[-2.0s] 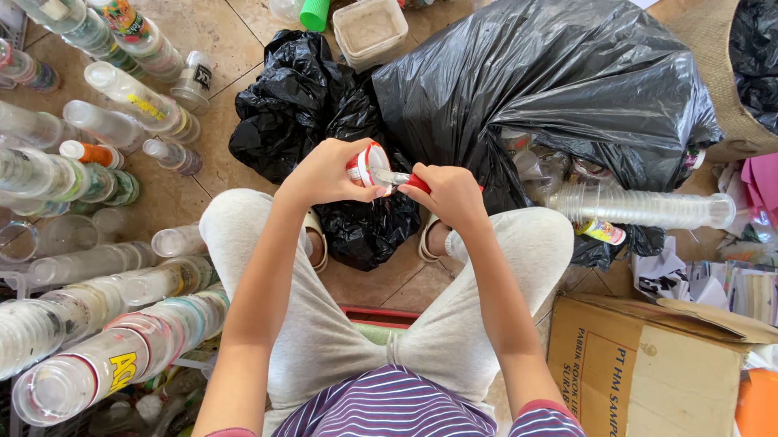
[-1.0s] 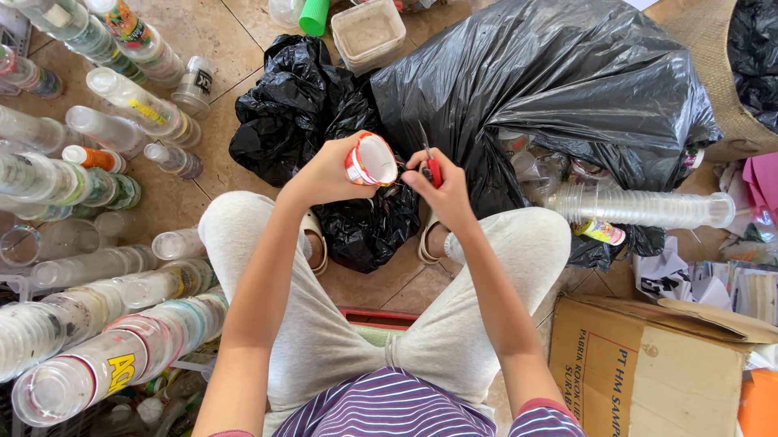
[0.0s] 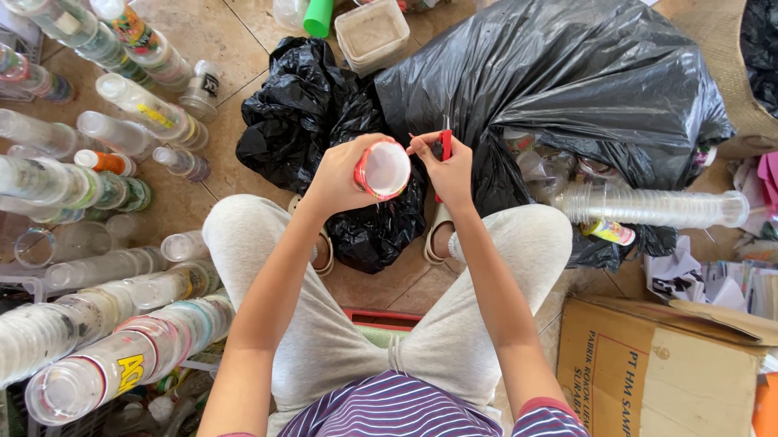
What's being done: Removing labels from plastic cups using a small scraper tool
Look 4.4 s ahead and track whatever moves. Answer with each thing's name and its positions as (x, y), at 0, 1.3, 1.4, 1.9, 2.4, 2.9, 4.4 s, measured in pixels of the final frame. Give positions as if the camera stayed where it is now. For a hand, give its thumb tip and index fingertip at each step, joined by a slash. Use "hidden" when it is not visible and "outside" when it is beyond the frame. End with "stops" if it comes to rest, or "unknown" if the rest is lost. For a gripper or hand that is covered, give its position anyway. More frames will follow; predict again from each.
red and white plastic cup: (382, 169) (374, 171) (376, 168) (367, 136) (345, 145) (358, 153) (358, 160)
red-handled utility knife: (446, 147) (411, 153) (414, 154) (436, 144) (404, 177) (413, 172) (434, 152)
left hand: (396, 194)/(387, 141) (380, 190)/(380, 147) (379, 195)/(382, 149) (371, 162)/(365, 109) (355, 132)/(345, 111) (374, 157)/(365, 123) (363, 189)/(369, 142)
right hand: (410, 139)/(415, 142) (400, 154)/(403, 138) (404, 151)/(407, 141) (405, 141)/(424, 136) (388, 180)/(402, 175) (393, 177)/(412, 169) (411, 154)/(417, 155)

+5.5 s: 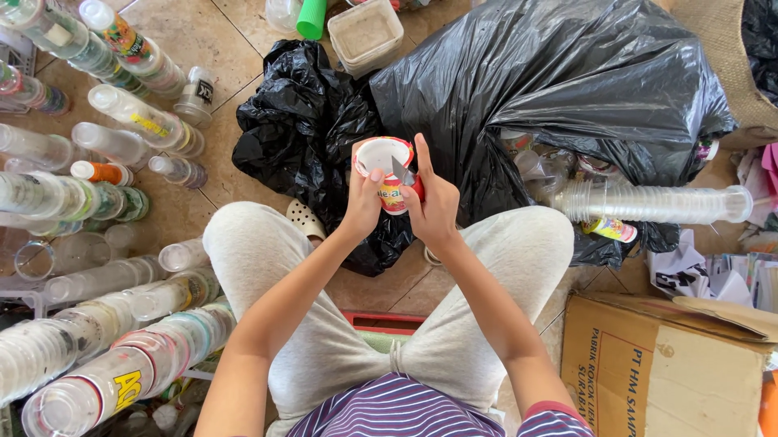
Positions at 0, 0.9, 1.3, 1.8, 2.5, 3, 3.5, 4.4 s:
red and white plastic cup: (385, 175) (366, 167) (367, 176) (362, 165) stops
red-handled utility knife: (415, 186) (405, 177) (404, 173) (396, 187) (404, 172) (407, 181) stops
left hand: (377, 168)/(380, 143) (388, 175)/(357, 144) (384, 200)/(358, 146) (358, 177)/(351, 135) (387, 179)/(372, 137) (380, 183)/(353, 131) (377, 172)/(367, 139) (351, 149)/(365, 131)
right hand: (405, 190)/(422, 133) (395, 181)/(421, 132) (408, 175)/(385, 156) (392, 197)/(391, 140) (399, 173)/(401, 132) (402, 190)/(401, 137) (400, 185)/(410, 125) (396, 177)/(403, 127)

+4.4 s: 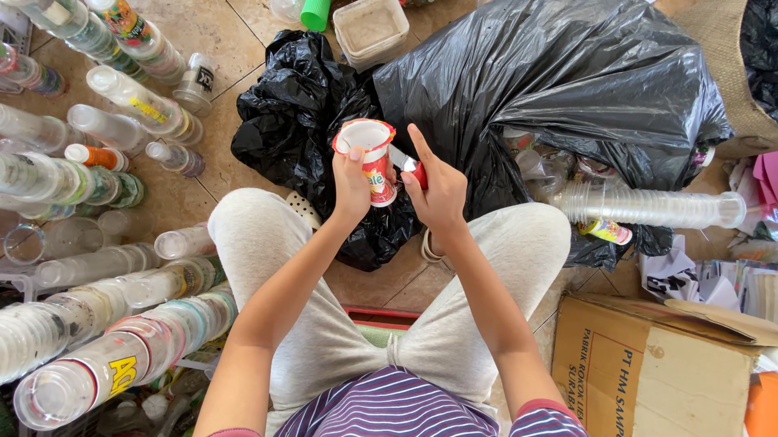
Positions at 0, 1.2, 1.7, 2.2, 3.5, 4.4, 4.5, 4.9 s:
red and white plastic cup: (371, 160) (362, 149) (369, 146) (369, 153) (383, 167) (362, 145) (363, 146) (366, 153)
red-handled utility knife: (419, 174) (417, 180) (413, 173) (416, 165) (409, 162) (410, 169) (399, 170) (401, 164)
left hand: (360, 144)/(373, 126) (380, 180)/(362, 123) (405, 168)/(350, 117) (350, 109)/(384, 139) (377, 143)/(374, 136) (383, 159)/(350, 114) (384, 164)/(355, 119) (378, 167)/(359, 127)
right hand: (405, 174)/(413, 124) (405, 185)/(412, 131) (422, 179)/(400, 175) (401, 161)/(412, 165) (402, 163)/(404, 170) (415, 166)/(401, 174) (401, 173)/(394, 181) (404, 169)/(394, 176)

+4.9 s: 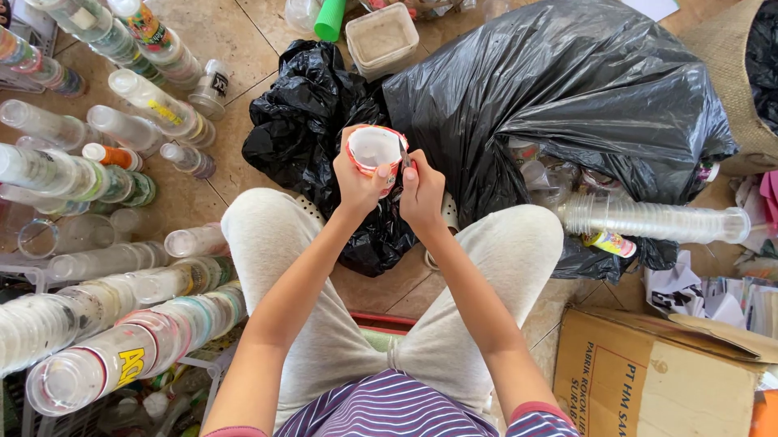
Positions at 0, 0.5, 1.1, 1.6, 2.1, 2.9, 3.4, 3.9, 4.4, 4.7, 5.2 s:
red and white plastic cup: (377, 153) (387, 166) (376, 164) (365, 152) (372, 159) (369, 184) (372, 178) (371, 175) (377, 172) (382, 172) (377, 154)
red-handled utility knife: (410, 165) (442, 144) (414, 169) (399, 166) (427, 151) (427, 169) (424, 171) (427, 174) (439, 174) (449, 152) (441, 147)
left hand: (388, 166)/(370, 128) (409, 194)/(383, 138) (390, 193)/(373, 141) (377, 171)/(357, 127) (390, 175)/(371, 136) (386, 144)/(379, 186) (384, 154)/(375, 165) (390, 158)/(378, 165) (387, 163)/(387, 160) (383, 176)/(395, 157) (403, 180)/(366, 127)
right hand: (413, 169)/(403, 176) (462, 128)/(428, 154) (422, 171)/(405, 182) (405, 170)/(395, 183) (443, 132)/(415, 159) (407, 165)/(410, 167) (408, 167)/(413, 173) (411, 172)/(411, 170) (411, 176)/(414, 182) (423, 144)/(426, 150) (413, 138)/(412, 131)

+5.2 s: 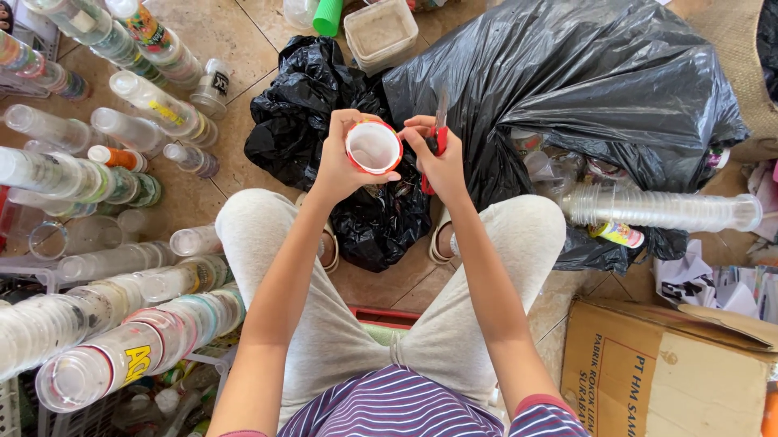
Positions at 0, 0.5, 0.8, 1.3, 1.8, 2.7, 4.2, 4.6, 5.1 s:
red and white plastic cup: (373, 148) (382, 156) (396, 162) (385, 147) (393, 164) (391, 173) (389, 152) (382, 146) (369, 150)
red-handled utility knife: (439, 140) (427, 154) (447, 153) (440, 157) (423, 171) (432, 167) (430, 140) (421, 136) (425, 165)
left hand: (400, 174)/(362, 121) (381, 150)/(377, 129) (413, 197)/(406, 118) (376, 131)/(388, 142) (388, 145)/(393, 136) (393, 131)/(409, 153) (409, 181)/(383, 120) (400, 175)/(370, 117) (347, 141)/(383, 126)
right hand: (410, 131)/(409, 124) (395, 157)/(400, 151) (420, 156)/(418, 152) (456, 140)/(422, 119) (412, 170)/(414, 133) (419, 167)/(412, 136) (413, 127)/(403, 129) (391, 131)/(397, 125) (405, 161)/(401, 127)

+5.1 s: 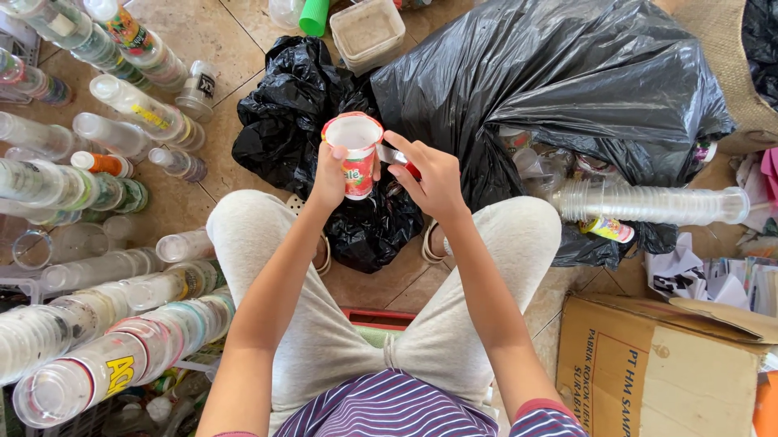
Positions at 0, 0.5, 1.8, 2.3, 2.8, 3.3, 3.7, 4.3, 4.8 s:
red and white plastic cup: (355, 154) (357, 169) (358, 172) (356, 172) (359, 170) (359, 171) (360, 173) (361, 171) (358, 167)
left hand: (331, 145)/(369, 128) (334, 129)/(382, 152) (344, 120)/(380, 164) (344, 119)/(379, 165) (346, 119)/(383, 162) (348, 120)/(383, 162) (350, 120)/(385, 163) (350, 119)/(384, 162) (344, 116)/(380, 157)
right hand: (391, 165)/(387, 130) (396, 172)/(385, 140) (397, 165)/(385, 139) (397, 164)/(385, 140) (408, 158)/(391, 136) (397, 166)/(385, 136) (409, 161)/(388, 139) stops

